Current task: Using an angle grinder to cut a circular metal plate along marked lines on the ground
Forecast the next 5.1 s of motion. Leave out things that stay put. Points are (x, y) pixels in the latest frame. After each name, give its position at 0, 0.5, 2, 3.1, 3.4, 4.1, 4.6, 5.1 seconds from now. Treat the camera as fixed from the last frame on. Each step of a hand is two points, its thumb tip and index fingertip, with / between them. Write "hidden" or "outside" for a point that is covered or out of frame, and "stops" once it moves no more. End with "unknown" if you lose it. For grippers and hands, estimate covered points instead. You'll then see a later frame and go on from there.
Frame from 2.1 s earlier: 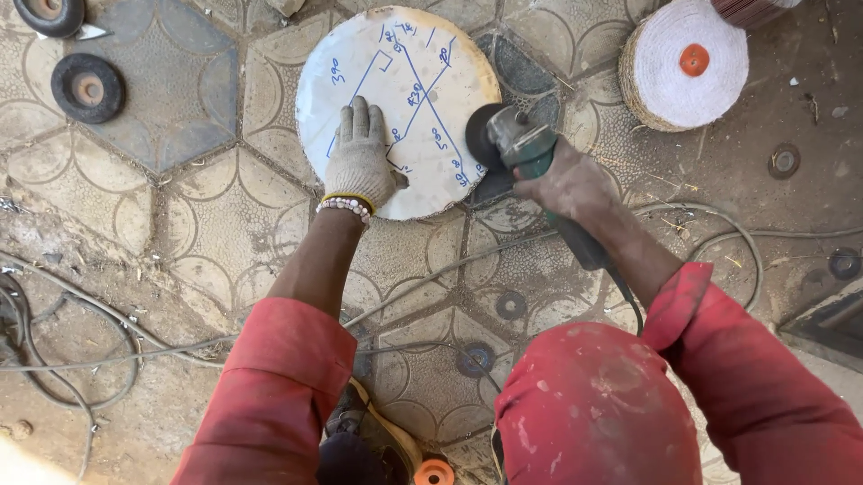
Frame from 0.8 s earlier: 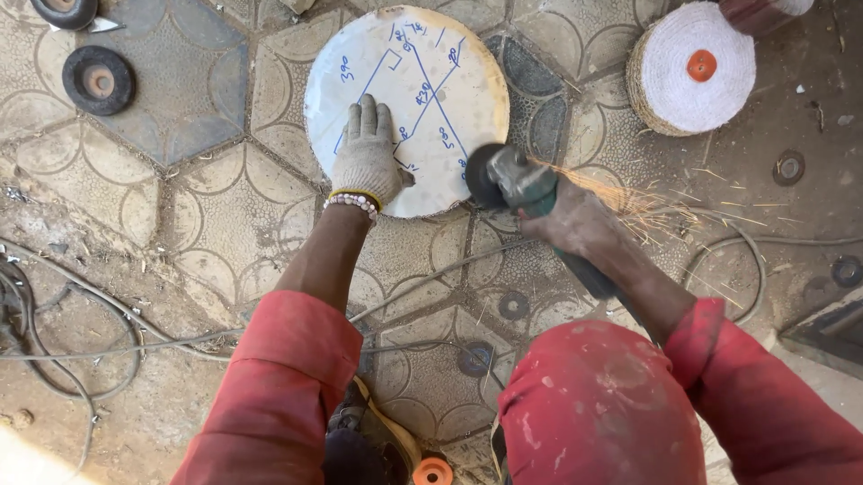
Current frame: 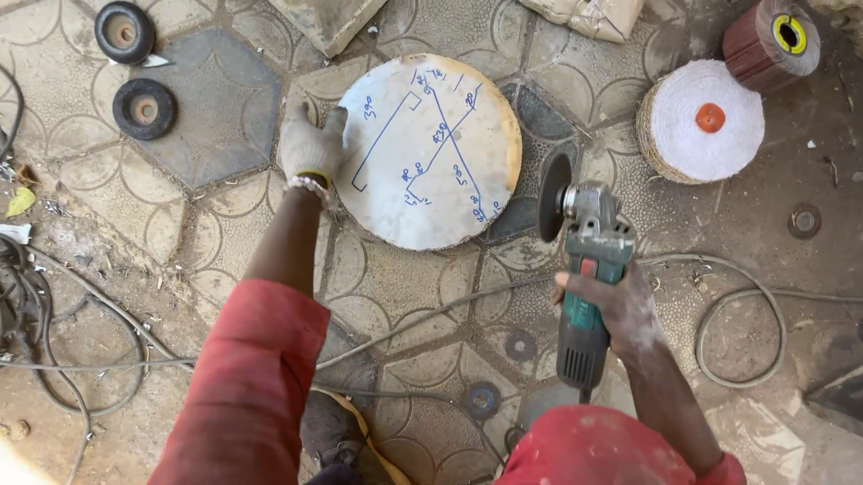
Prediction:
round metal plate with blue markings: (425, 152) (448, 165) (431, 166) stops
teal corded angle grinder: (591, 269) (589, 286) (592, 244) (558, 184) (560, 186) (578, 189) (560, 181) (563, 188)
left hand: (344, 114)/(310, 110) (357, 105)/(346, 139) (448, 209)/(427, 152) (423, 229)/(419, 156) stops
right hand: (546, 272)/(571, 256) (558, 282)/(566, 268) (549, 260)/(584, 235) (528, 209)/(564, 183) (534, 211)/(567, 183) (533, 202)/(572, 173) stops

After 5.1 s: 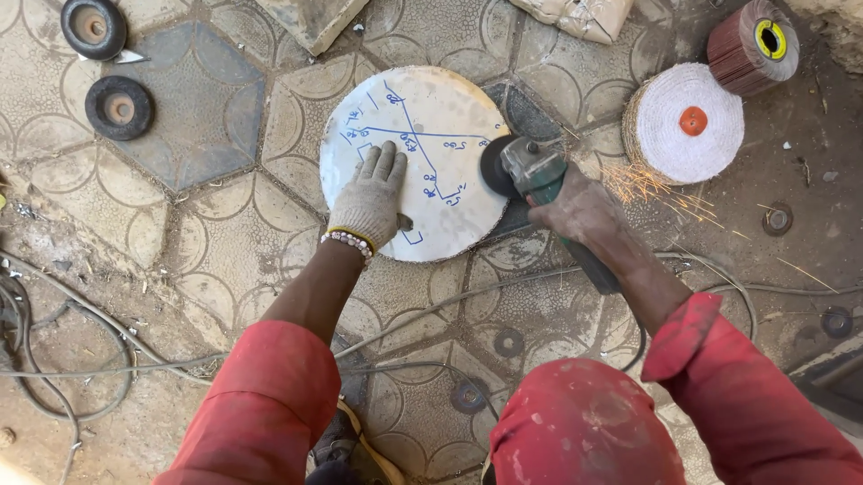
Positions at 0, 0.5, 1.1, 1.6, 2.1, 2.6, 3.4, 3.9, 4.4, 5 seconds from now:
teal corded angle grinder: (547, 193) (545, 179) (550, 181) (554, 181) (555, 184) (549, 164) (568, 194) (557, 211) (557, 193) (540, 230)
right hand: (519, 211)/(551, 173) (525, 199)/(551, 166) (520, 205)/(549, 167) (527, 202)/(550, 166) (537, 204)/(559, 167) (514, 190)/(542, 152) (534, 214)/(560, 177) (532, 223)/(561, 188) (532, 216)/(558, 176) (513, 254)/(538, 220)

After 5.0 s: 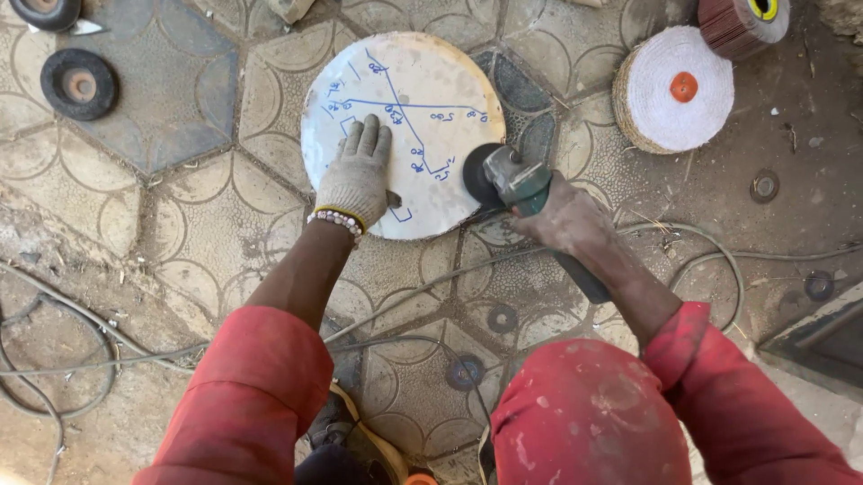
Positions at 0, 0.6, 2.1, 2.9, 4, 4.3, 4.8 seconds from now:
round metal plate with blue markings: (403, 136) (403, 134) (403, 130) (402, 131) (408, 135) (408, 89) (406, 68)
teal corded angle grinder: (533, 202) (537, 203) (536, 204) (531, 227) (524, 209) (535, 118) (542, 187)
left hand: (400, 202)/(385, 128) (400, 200)/(384, 128) (398, 198)/(381, 127) (399, 198)/(379, 127) (340, 143)/(293, 127) (381, 171)/(352, 160) (383, 145)/(358, 74)
right hand: (507, 227)/(531, 192) (507, 223)/(528, 187) (508, 232)/(531, 199) (515, 246)/(534, 211) (502, 201)/(512, 189) (517, 116)/(538, 99) (503, 202)/(525, 169)

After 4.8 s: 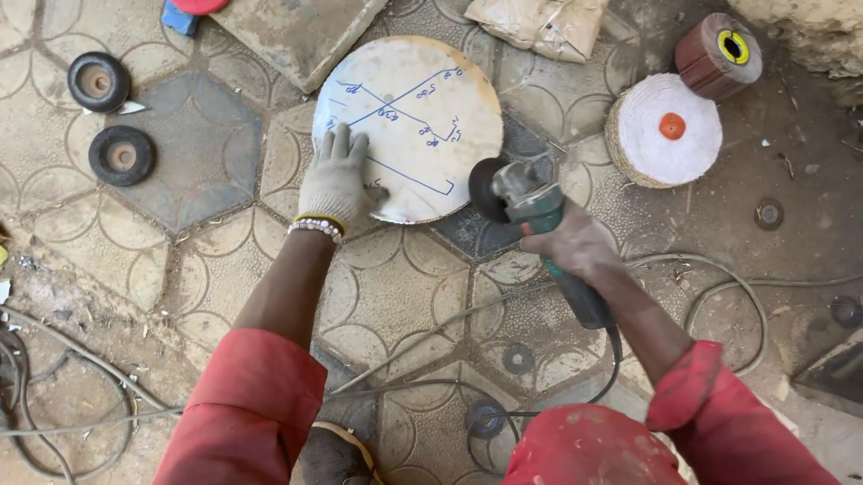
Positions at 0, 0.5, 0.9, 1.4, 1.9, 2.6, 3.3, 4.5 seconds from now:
teal corded angle grinder: (542, 229) (532, 175) (528, 164) (540, 179) (535, 170) (529, 206) (532, 197) (513, 120)
left hand: (389, 198)/(365, 137) (391, 214)/(358, 150) stops
right hand: (505, 245)/(525, 213) (506, 216)/(532, 177) (495, 181)/(521, 150) (504, 185)/(528, 157) (493, 180)/(519, 156) (500, 220)/(523, 188) (501, 213)/(525, 184) (490, 151)/(510, 124)

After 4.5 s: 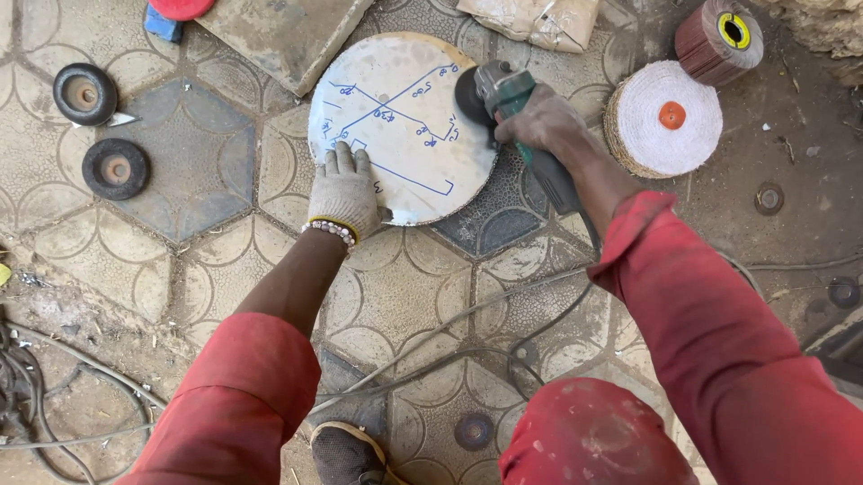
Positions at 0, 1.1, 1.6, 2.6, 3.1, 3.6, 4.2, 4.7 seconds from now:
teal corded angle grinder: (514, 116) (523, 218) (523, 221) (516, 218) (523, 208) (525, 209) (529, 214) (531, 200)
left hand: (389, 215)/(359, 151) (388, 215)/(358, 151) (388, 215)/(358, 150) (388, 215)/(355, 150) (390, 216)/(356, 151) (384, 205)/(353, 152) (377, 195)/(352, 150) (377, 194)/(352, 152)
right hand: (491, 148)/(511, 119) (496, 239)/(516, 202) (499, 242)/(523, 203) (498, 238)/(519, 203) (501, 232)/(514, 192) (501, 237)/(517, 203) (505, 234)/(520, 201) (502, 221)/(522, 184)

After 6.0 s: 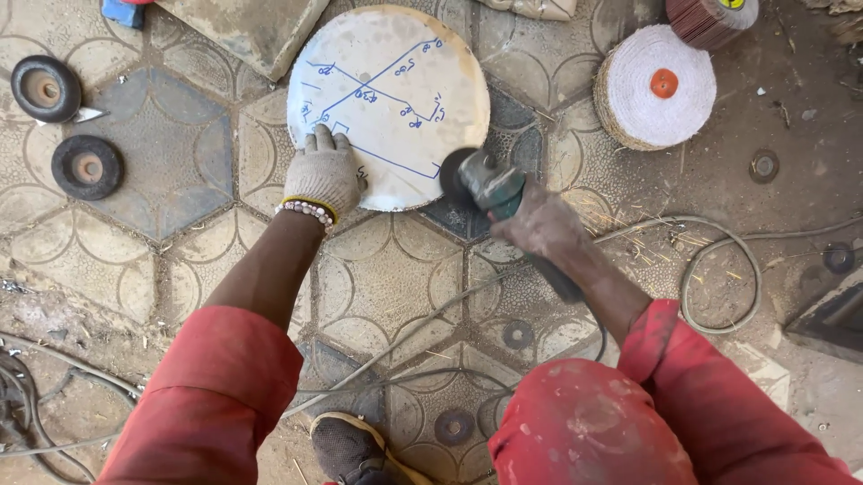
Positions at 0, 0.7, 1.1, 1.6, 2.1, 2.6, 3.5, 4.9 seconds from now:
round metal plate with blue markings: (388, 108) (388, 110) (389, 108) (390, 107) (391, 108) (393, 105) (425, 108) (369, 185)
teal corded angle grinder: (507, 207) (494, 221) (499, 214) (519, 177) (491, 237) (521, 204) (536, 171) (522, 217)
left hand: (368, 182)/(337, 137) (368, 182)/(335, 136) (366, 181)/(334, 134) (368, 181)/(335, 133) (368, 181)/(339, 137) (310, 113)/(273, 89) (361, 83)/(329, 50) (393, 221)/(352, 159)
right hand: (488, 215)/(504, 183) (471, 244)/(488, 206) (476, 241)/(494, 201) (471, 252)/(487, 214) (469, 244)/(484, 216) (497, 211)/(509, 177) (510, 173)/(523, 151) (498, 230)/(520, 198)

